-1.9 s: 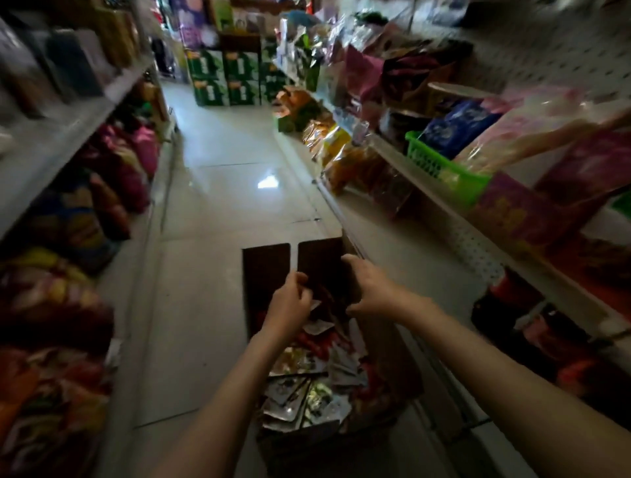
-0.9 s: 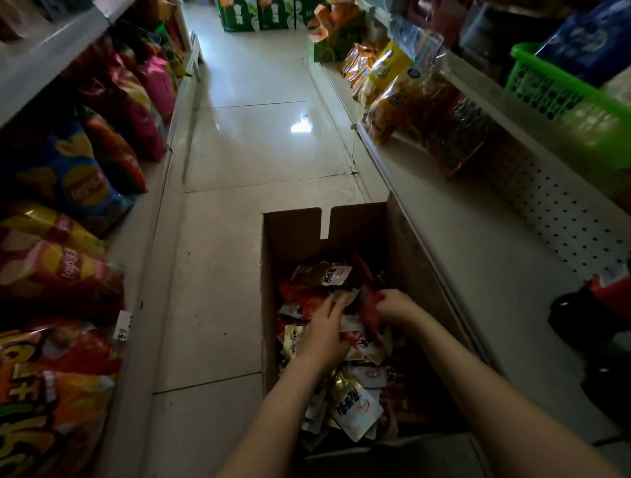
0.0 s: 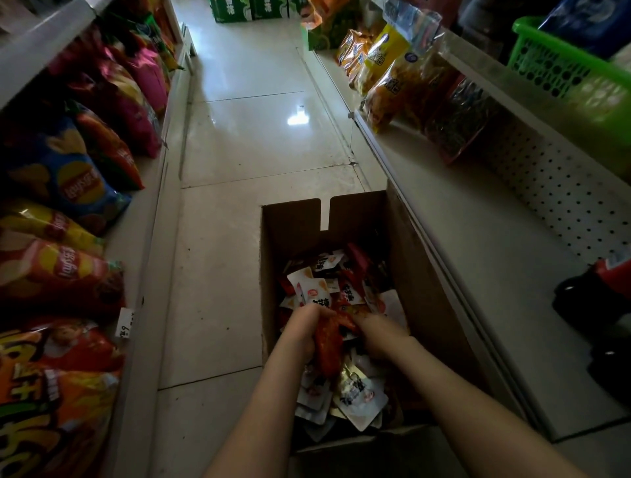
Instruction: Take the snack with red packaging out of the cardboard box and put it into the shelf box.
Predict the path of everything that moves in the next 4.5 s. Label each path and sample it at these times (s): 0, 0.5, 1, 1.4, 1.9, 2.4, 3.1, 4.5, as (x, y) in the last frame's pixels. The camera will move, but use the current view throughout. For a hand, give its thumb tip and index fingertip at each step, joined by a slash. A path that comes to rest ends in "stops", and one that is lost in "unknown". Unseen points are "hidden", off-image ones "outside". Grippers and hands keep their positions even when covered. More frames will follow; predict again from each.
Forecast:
bunch of red snack packets: (330, 340) (337, 309) (374, 204) (549, 105) (541, 164) (628, 119) outside hidden
left hand: (335, 318)/(340, 316) (328, 283)/(339, 290) (392, 183)/(387, 189) (571, 78)/(529, 84) (561, 136)/(516, 127) outside/(579, 76) outside unknown
right hand: (362, 335)/(348, 313) (342, 281)/(335, 268) (418, 181)/(412, 133) outside/(546, 56) (585, 134)/(556, 124) outside outside unknown

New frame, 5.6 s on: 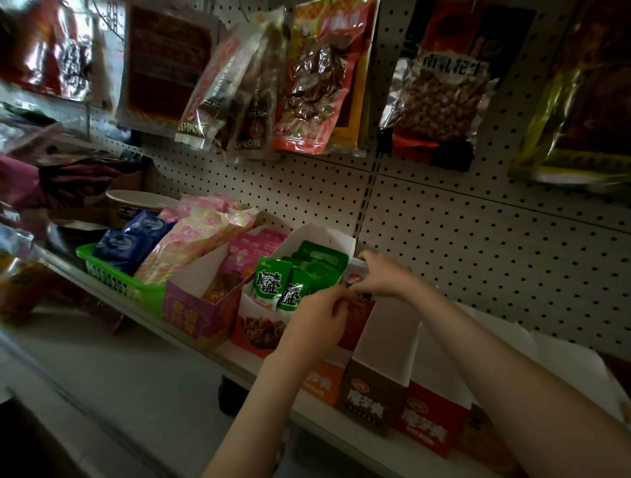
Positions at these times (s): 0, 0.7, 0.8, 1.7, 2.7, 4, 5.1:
green and white snack packet: hidden hidden hidden hidden outside (134, 292) (286, 280)
left hand: (343, 297)/(357, 294) (103, 379)/(109, 368) (52, 424)/(54, 414) outside outside (129, 319)/(133, 309) (259, 278)/(267, 256)
right hand: (344, 290)/(357, 265) (80, 377)/(99, 324) (29, 425)/(54, 373) outside outside (112, 281)/(120, 259) (280, 280)/(285, 247)

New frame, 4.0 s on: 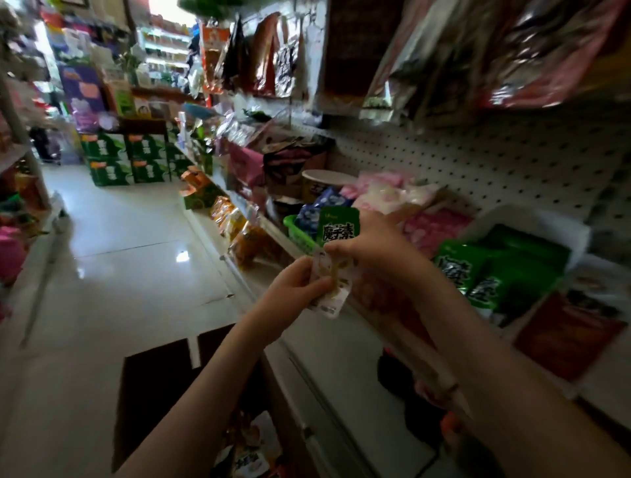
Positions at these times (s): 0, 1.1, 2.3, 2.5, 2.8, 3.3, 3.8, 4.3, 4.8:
green and white snack packet: (335, 258) (490, 270) (487, 276) (486, 277) (485, 280) hidden hidden hidden hidden
left hand: (330, 281)/(334, 273) (452, 262)/(463, 238) (460, 247)/(473, 220) (400, 266)/(409, 251) (249, 364)/(250, 348) (226, 460)/(222, 421) (201, 435)/(197, 434) (187, 441)/(182, 436) (187, 445)/(190, 445)
right hand: (322, 247)/(327, 228) (483, 269)/(494, 230) (507, 269)/(503, 232) (433, 251)/(436, 218) (277, 343)/(275, 312) outside/(241, 419) (223, 426)/(223, 412) (207, 437)/(198, 409) (200, 448)/(190, 414)

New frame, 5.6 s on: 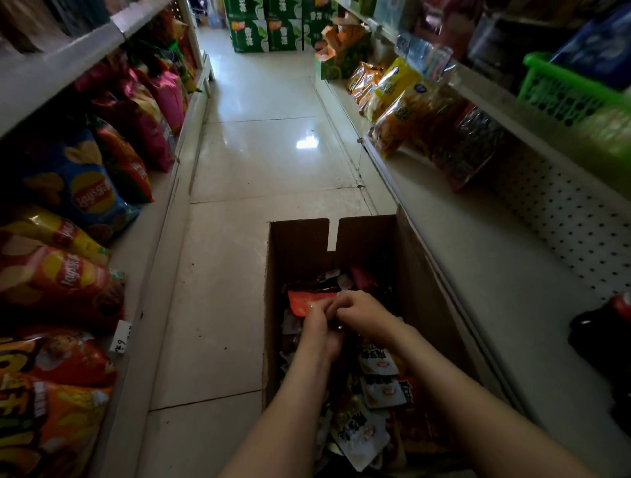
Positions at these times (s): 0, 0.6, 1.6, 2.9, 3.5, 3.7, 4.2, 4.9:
red snack packet: hidden hidden hidden hidden hidden hidden (345, 293) (378, 154)
left hand: (334, 301)/(350, 297) (322, 300)/(353, 320) (336, 314)/(328, 324) unknown
right hand: (337, 313)/(320, 317) (369, 315)/(365, 327) (345, 328)/(341, 321) unknown

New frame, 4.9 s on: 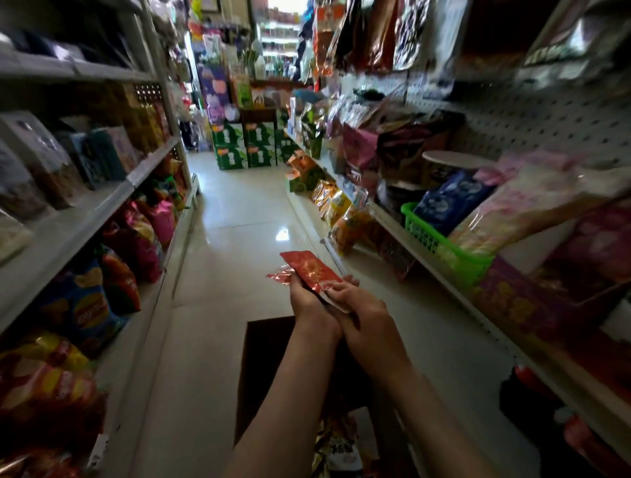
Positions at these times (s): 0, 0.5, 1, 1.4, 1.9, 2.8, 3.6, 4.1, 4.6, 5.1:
red snack packet: (314, 273) (445, 206) (595, 177) outside outside outside hidden hidden hidden hidden
red snack packet: hidden hidden (573, 219) outside outside outside outside outside outside hidden
left hand: (295, 265)/(339, 275) (453, 209)/(464, 208) (539, 198)/(558, 202) outside outside outside outside outside outside outside
right hand: (331, 305)/(323, 289) (437, 244)/(477, 206) (560, 224)/(592, 205) outside outside outside outside outside unknown

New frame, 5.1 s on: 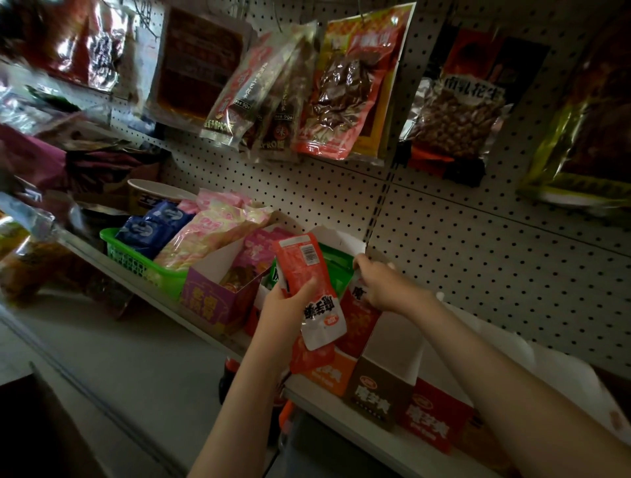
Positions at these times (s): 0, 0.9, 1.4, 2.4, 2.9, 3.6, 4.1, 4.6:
red snack packet: (359, 310) (351, 326) (351, 326) hidden hidden hidden hidden hidden
red snack packet: (310, 291) (373, 252) (362, 271) (363, 292) (360, 310) hidden hidden hidden
red snack packet: (308, 353) (296, 300) (301, 299) (314, 300) (323, 298) (362, 294) (360, 306) hidden
left hand: (319, 277)/(314, 265) (279, 258)/(295, 282) (295, 258)/(299, 264) (317, 281)/(308, 265) (333, 286)/(332, 282) (329, 288)/(325, 280) (346, 321)/(352, 310) (282, 274)/(287, 268)
right hand: (366, 289)/(352, 269) (368, 248)/(373, 251) (367, 263)/(381, 218) (368, 282)/(378, 252) (372, 283)/(372, 265) (368, 263)/(383, 251) (367, 289)/(376, 274) (295, 263)/(299, 232)

